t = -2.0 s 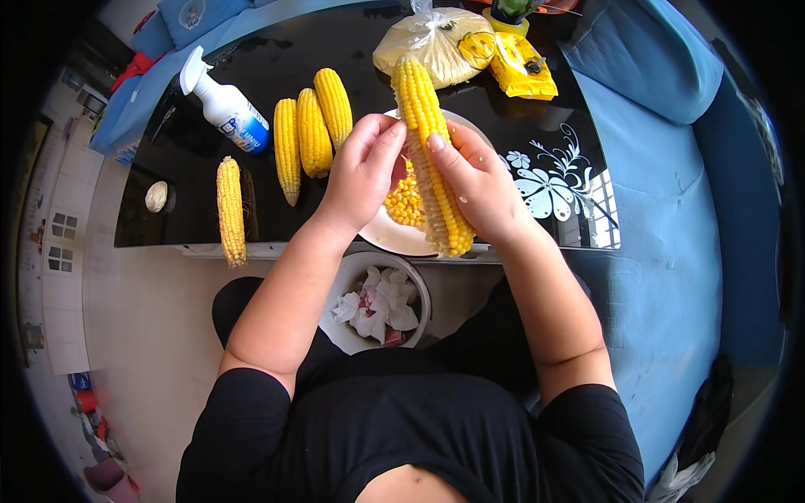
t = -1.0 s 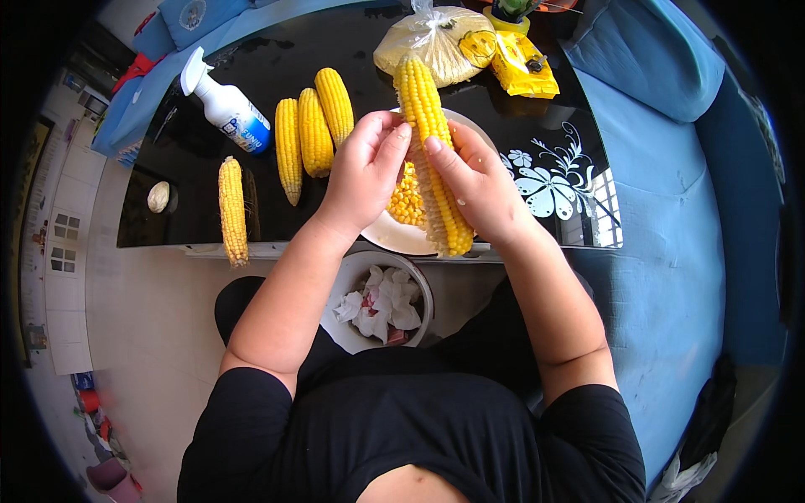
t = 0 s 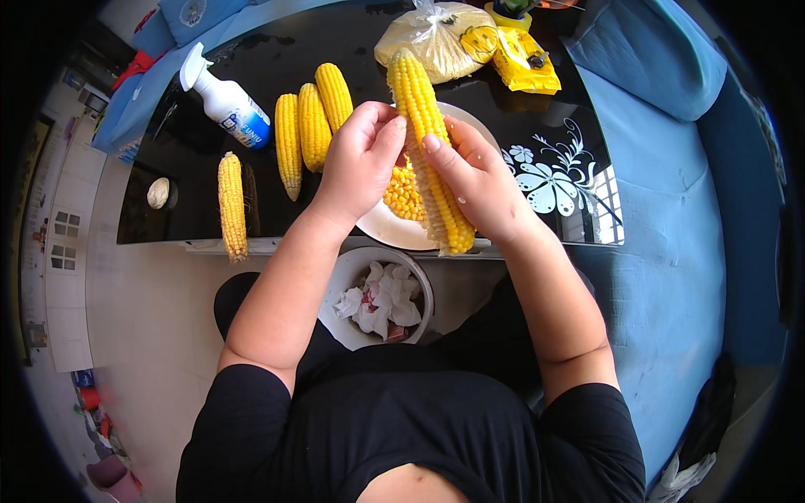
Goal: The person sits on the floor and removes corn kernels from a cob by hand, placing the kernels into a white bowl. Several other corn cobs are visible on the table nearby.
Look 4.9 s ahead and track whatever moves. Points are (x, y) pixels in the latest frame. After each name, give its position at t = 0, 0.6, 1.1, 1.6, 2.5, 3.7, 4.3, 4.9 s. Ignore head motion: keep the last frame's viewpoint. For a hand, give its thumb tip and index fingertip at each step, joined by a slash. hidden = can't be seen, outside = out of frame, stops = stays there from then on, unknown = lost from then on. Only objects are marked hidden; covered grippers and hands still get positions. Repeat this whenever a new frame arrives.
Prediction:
left hand: (403, 121)/(407, 125) (397, 118)/(403, 121) (398, 114)/(404, 122) (385, 109)/(400, 115) (385, 113)/(398, 117) (379, 106)/(392, 108) stops
right hand: (429, 140)/(419, 125) (430, 136)/(417, 126) (425, 141)/(417, 125) (422, 144)/(413, 128) (423, 145)/(416, 130) (423, 148)/(417, 130) (420, 150)/(417, 133) (420, 154)/(418, 134)

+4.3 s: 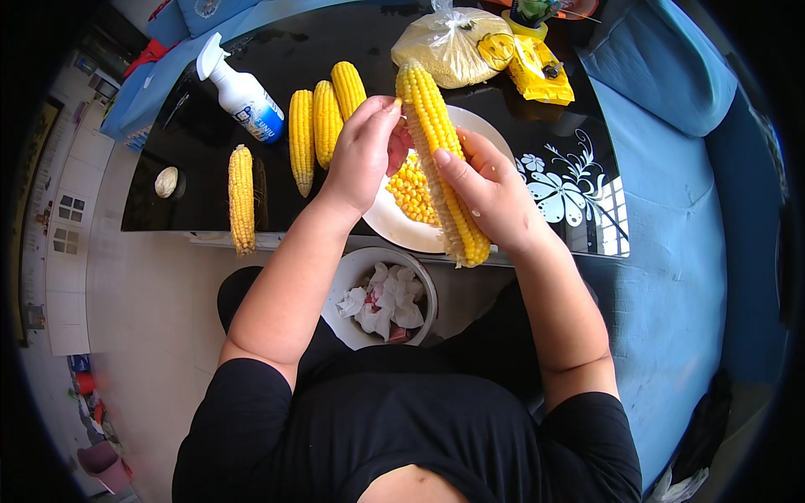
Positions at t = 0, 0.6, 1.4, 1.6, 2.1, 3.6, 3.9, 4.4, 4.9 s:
partly shelled yellow corn cob: (440, 163) (442, 164) (443, 168) (460, 159) (498, 128) (504, 128) (513, 126) stops
left hand: (396, 110)/(410, 110) (394, 111)/(412, 110) (397, 116)/(410, 117) (407, 127)/(421, 129) (455, 194)/(455, 173) (451, 185)/(454, 168) (443, 176)/(447, 156) (442, 163)/(450, 144) (449, 174)/(448, 150)
right hand: (438, 154)/(434, 136) (438, 157)/(435, 137) (445, 154)/(433, 144) (479, 126)/(448, 131) (519, 103)/(496, 101) (517, 102)/(507, 91) (534, 104)/(523, 91) (542, 107)/(527, 102) (532, 107)/(527, 104)

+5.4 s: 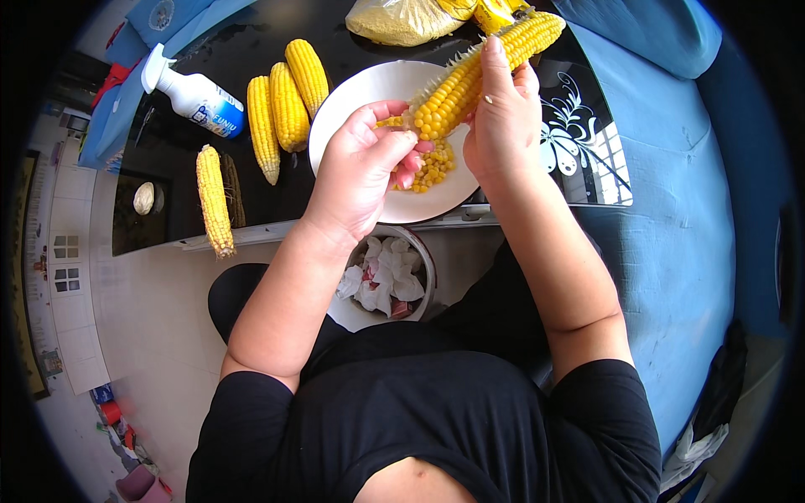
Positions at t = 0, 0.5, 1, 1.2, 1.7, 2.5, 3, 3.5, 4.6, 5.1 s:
left hand: (411, 131)/(410, 108) (414, 130)/(411, 102) (423, 132)/(427, 97) (422, 134)/(429, 95) (421, 132)/(421, 91) (412, 125)/(418, 100) (401, 130)/(412, 106) (403, 127)/(420, 109) (423, 143)/(426, 111) (415, 146)/(422, 113)

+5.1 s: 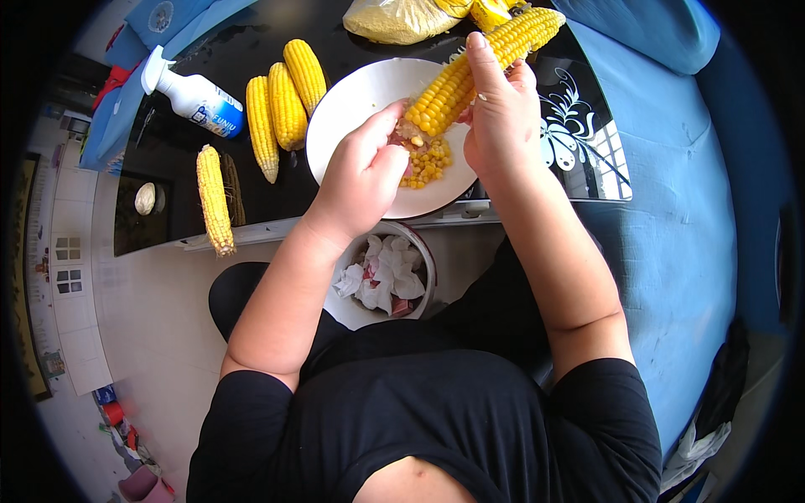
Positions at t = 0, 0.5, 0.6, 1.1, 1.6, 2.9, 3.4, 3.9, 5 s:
partly shelled yellow corn cob: (477, 72) (475, 73) (471, 71) (461, 74) (459, 78) (457, 76) (449, 81) (453, 80) (458, 78)
left hand: (411, 143)/(418, 110) (414, 132)/(415, 105) (418, 136)/(421, 111) (404, 141)/(409, 121) (393, 134)/(412, 121) (412, 141)/(414, 125) (394, 139)/(407, 123) (418, 143)/(419, 124) (414, 151)/(415, 121)
right hand: (480, 40)/(484, 43) (478, 43)/(472, 44) (476, 43)/(469, 43) (465, 45)/(463, 42) (469, 43)/(461, 42) (455, 44)/(454, 43) (446, 48)/(442, 52) (451, 46)/(446, 49) (454, 49)/(458, 43)

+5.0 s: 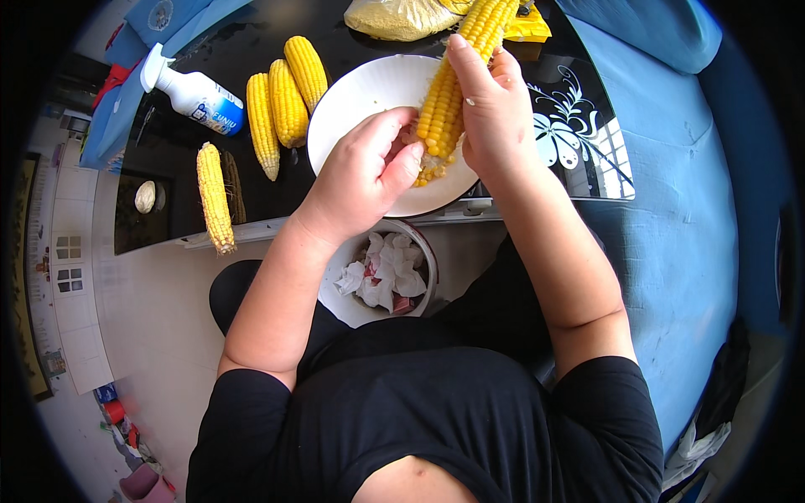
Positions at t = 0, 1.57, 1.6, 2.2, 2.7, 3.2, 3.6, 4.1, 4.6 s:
partly shelled yellow corn cob: (462, 74) (454, 76) (453, 76) (448, 79) (446, 82) (450, 78) (454, 75) (460, 72) (462, 72)
left hand: (417, 148)/(418, 118) (409, 138)/(421, 130) (409, 138)/(420, 129) (402, 130)/(411, 127) (395, 135)/(406, 119) (402, 127)/(408, 118) (407, 139)/(407, 121) (412, 151)/(418, 123) (409, 144)/(415, 118)
right hand: (457, 45)/(461, 39) (448, 45)/(445, 46) (446, 46)/(444, 47) (441, 49)/(440, 50) (440, 51)/(436, 53) (447, 47)/(440, 50) (448, 46)/(448, 44) (442, 45)/(461, 39) (455, 43)/(462, 37)

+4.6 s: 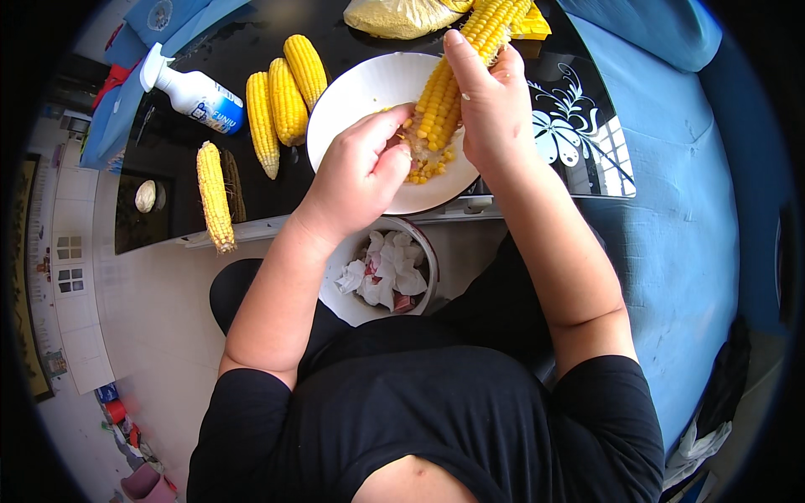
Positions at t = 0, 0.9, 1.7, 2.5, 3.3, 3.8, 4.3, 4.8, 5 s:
left hand: (409, 142)/(414, 116) (410, 134)/(417, 118) (420, 140)/(402, 106) (409, 130)/(406, 105) (408, 134)/(416, 109) (420, 138)/(411, 110) (421, 144)/(406, 101) (394, 129)/(400, 105) (406, 131)/(406, 107)

